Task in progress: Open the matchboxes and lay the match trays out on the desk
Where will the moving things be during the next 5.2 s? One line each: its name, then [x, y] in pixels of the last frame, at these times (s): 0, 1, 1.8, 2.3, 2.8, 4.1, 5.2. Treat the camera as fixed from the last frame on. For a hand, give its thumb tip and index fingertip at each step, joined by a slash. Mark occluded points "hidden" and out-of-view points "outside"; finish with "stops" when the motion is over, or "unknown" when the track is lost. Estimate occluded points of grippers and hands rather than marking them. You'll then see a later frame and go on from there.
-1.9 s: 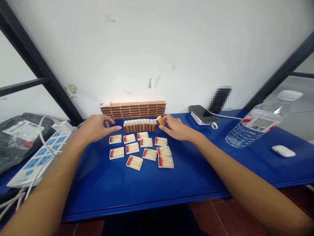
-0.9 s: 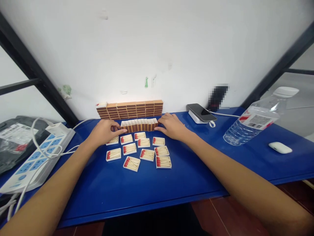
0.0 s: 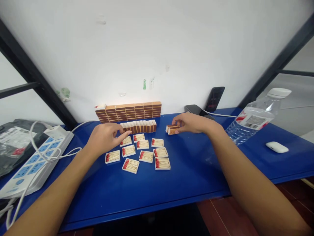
orange matchbox sleeve: [173, 131] [146, 137] [147, 131] [149, 122] [147, 129] [159, 120] [159, 124]
white tray of matches: hidden hidden [139, 135] [139, 122] [137, 129] [141, 133] [151, 133]
orange matchbox sleeve: [172, 127] [137, 137] [133, 137] [130, 136] [126, 133] [126, 136] [128, 138]
left hand: [129, 132]/[120, 136] [148, 146]/[144, 131] [146, 141]/[141, 127] [136, 125]/[137, 124] [139, 130]/[137, 133] [139, 137]/[136, 131] [142, 139]/[140, 129]
right hand: [174, 133]/[174, 128] [147, 140]/[145, 140] [145, 129]/[147, 133] [150, 125]/[150, 120] [146, 138]/[146, 128] [158, 126]/[159, 119] [154, 140]/[152, 133]

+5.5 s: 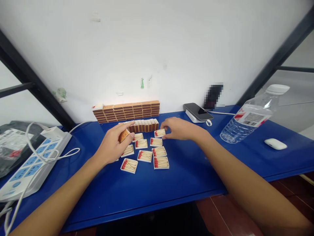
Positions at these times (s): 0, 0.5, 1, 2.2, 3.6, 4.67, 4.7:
orange matchbox sleeve: [124, 136] [130, 134] [135, 132] [140, 124] [161, 122] stops
white tray of matches: hidden hidden hidden [133, 130] [141, 134] [173, 132] [173, 132]
left hand: [135, 132]/[136, 123] [140, 138]/[137, 120] [143, 141]/[137, 126] [139, 136]/[136, 124] [141, 141]/[138, 131] [123, 125]/[118, 116] [124, 126]/[118, 116]
right hand: [163, 138]/[163, 134] [158, 136]/[162, 136] [141, 133]/[143, 132] [144, 137]/[143, 120] [161, 127]/[160, 118] [176, 138]/[173, 132] [176, 140]/[174, 133]

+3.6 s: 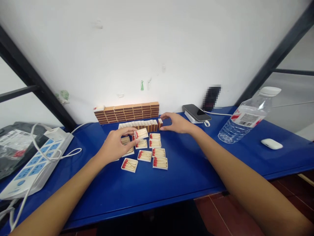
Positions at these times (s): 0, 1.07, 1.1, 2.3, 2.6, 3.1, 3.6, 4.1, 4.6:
white tray of matches: [141, 134] [172, 133] [172, 133] [171, 140] stops
left hand: [141, 141]/[138, 131] [124, 126]/[119, 117] [124, 127]/[118, 117] [139, 131]/[132, 124] [139, 132]/[133, 122] [120, 134]/[120, 122] [120, 133]/[122, 122] [123, 136]/[124, 120] [128, 133]/[127, 125]
right hand: [161, 128]/[160, 119] [174, 138]/[172, 133] [175, 140]/[173, 134] [146, 132]/[149, 122] [145, 131]/[149, 123] [152, 132]/[152, 119] [154, 132]/[153, 121] stops

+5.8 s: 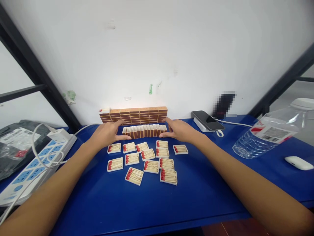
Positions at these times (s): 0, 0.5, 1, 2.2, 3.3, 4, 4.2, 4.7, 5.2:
row of empty matchbox sleeves: [145, 131] [143, 131] [142, 127] [141, 125] stops
stack of closed matchboxes: [163, 114] [163, 114] [163, 114] [163, 114] [162, 113] [162, 113] [167, 111] [177, 135] [176, 134]
left hand: [131, 137]/[124, 123] [131, 136]/[127, 124] [128, 134]/[125, 122] [125, 131]/[124, 119] [119, 123]/[116, 113] [118, 122]/[115, 113] [118, 122]/[115, 113] [118, 123]/[117, 116] [116, 121]/[114, 113]
right hand: [160, 136]/[162, 124] [158, 134]/[159, 124] [160, 133]/[159, 119] [160, 132]/[159, 120] [163, 120]/[160, 106] [164, 118]/[159, 105] [169, 120]/[166, 104] [169, 130]/[172, 117] [160, 120]/[149, 106]

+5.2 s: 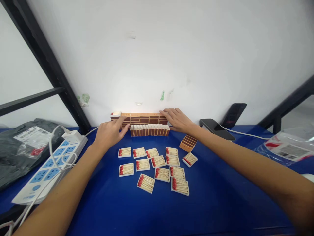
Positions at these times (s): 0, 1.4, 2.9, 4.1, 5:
row of empty matchbox sleeves: [150, 130] [150, 130] [150, 130] [150, 130] [143, 129]
stack of closed matchboxes: [163, 119] [162, 119] [175, 115] [184, 138] [184, 138]
left hand: [127, 125]/[125, 117] [126, 126]/[124, 118] [126, 125]/[123, 117] [135, 134]/[126, 130] [129, 133]/[123, 136]
right hand: [168, 125]/[160, 111] [165, 126]/[157, 112] [173, 123]/[172, 103] [169, 140]/[166, 125] [154, 134]/[157, 126]

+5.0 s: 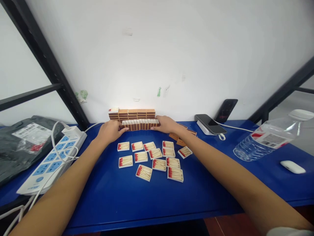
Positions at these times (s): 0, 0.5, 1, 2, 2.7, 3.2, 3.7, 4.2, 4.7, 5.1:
stack of closed matchboxes: [175, 135] [175, 135] [175, 135] [175, 135] [177, 133] [176, 134] [177, 133] [177, 133] [181, 131] [186, 129]
closed orange matchbox: hidden hidden hidden [174, 135] [174, 135] [174, 135] [174, 135] [175, 134] [168, 134] [159, 139]
left hand: [128, 128]/[121, 132] [125, 127]/[118, 130] [131, 127]/[117, 125] [133, 124]/[115, 124] [148, 136]/[139, 135] [142, 135]/[137, 134] [152, 147]/[150, 140] [151, 147]/[150, 138] [153, 145]/[153, 134] [157, 145]/[157, 135]
right hand: [151, 129]/[154, 121] [148, 128]/[153, 116] [143, 127]/[154, 112] [177, 124]/[180, 120] [178, 133]/[179, 134] [175, 133]/[175, 134] [173, 139]/[171, 140] [176, 136]/[178, 134] [171, 134]/[169, 133] [163, 140]/[166, 136]

